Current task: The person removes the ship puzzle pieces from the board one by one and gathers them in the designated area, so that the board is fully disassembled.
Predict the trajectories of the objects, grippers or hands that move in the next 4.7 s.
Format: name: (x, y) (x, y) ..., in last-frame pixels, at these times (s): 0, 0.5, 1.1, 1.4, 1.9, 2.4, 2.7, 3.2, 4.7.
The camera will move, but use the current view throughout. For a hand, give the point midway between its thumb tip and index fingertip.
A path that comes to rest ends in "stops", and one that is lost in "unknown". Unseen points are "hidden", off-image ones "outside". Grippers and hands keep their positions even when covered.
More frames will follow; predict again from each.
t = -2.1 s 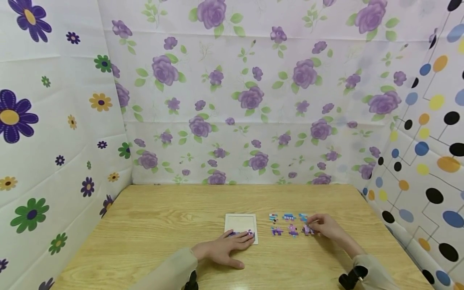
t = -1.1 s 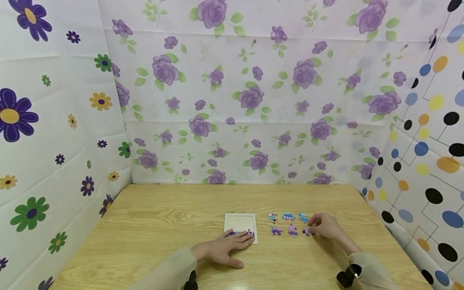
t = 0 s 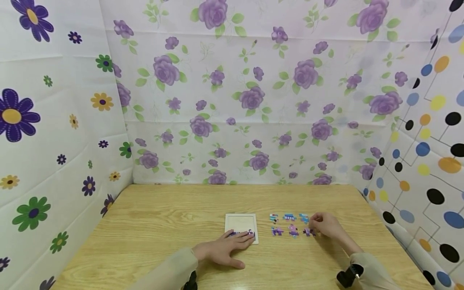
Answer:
right hand: (304, 220) (295, 214) (279, 213) (273, 213) (263, 214) (252, 215) (246, 217) (236, 220) (231, 227)

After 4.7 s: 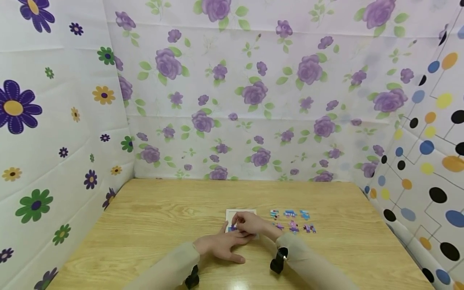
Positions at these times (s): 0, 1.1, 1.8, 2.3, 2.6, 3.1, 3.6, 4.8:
blue corner puzzle piece with purple tab: (232, 230) (233, 231) (234, 227) (244, 223) (251, 225) (263, 231) (273, 237) (281, 246)
right hand: (232, 223) (230, 223) (230, 218) (240, 214) (246, 216) (258, 221) (266, 226) (277, 238)

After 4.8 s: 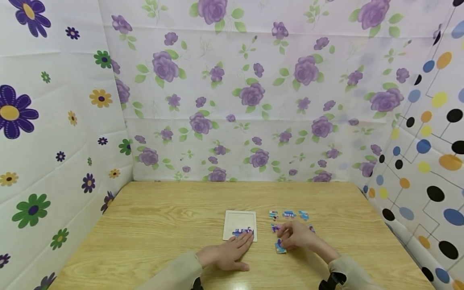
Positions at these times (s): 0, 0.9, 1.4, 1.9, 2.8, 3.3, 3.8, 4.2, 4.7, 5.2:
right hand: (276, 239) (276, 239) (276, 237) (270, 228) (252, 224) (242, 223) (236, 226) (234, 227) (233, 226) (236, 218)

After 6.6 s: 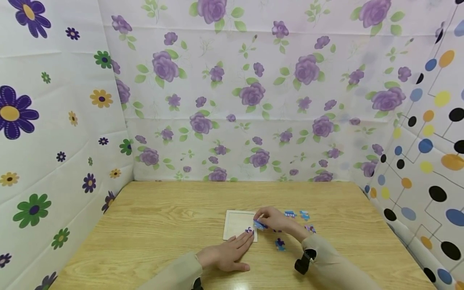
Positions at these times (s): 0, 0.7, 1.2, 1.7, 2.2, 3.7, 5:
wide blue and purple edge puzzle piece: (260, 225) (270, 223) (278, 226) (287, 233) (294, 243) (296, 245) (299, 245)
right hand: (253, 217) (263, 215) (271, 219) (280, 226) (289, 235) (293, 238) (292, 234)

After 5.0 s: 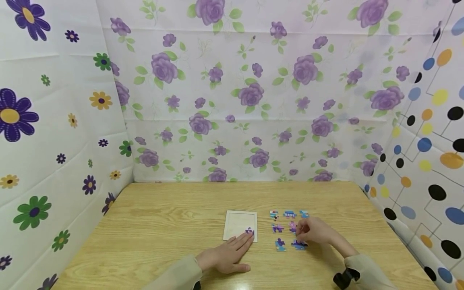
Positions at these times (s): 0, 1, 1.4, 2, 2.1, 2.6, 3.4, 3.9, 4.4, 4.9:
blue corner puzzle piece with purple and white ring: (249, 231) (249, 231) (249, 231) (249, 231) (249, 231) (248, 233) (248, 232) (249, 231) (262, 229) (275, 230)
right hand: (292, 234) (270, 224) (256, 223) (248, 225) (247, 226) (245, 229) (246, 229) (246, 224) (257, 221) (268, 221)

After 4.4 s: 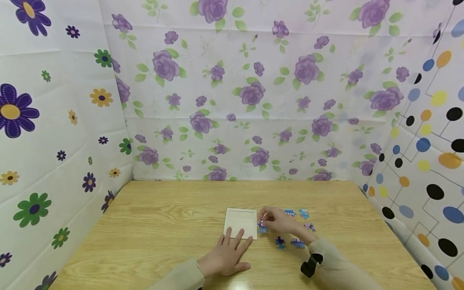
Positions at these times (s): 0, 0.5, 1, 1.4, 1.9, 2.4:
blue corner puzzle piece with purple and white ring: (262, 227) (275, 228) (289, 227) (298, 230) (311, 238) (317, 242)
right hand: (258, 219) (269, 220) (283, 219) (291, 223) (303, 229) (310, 235)

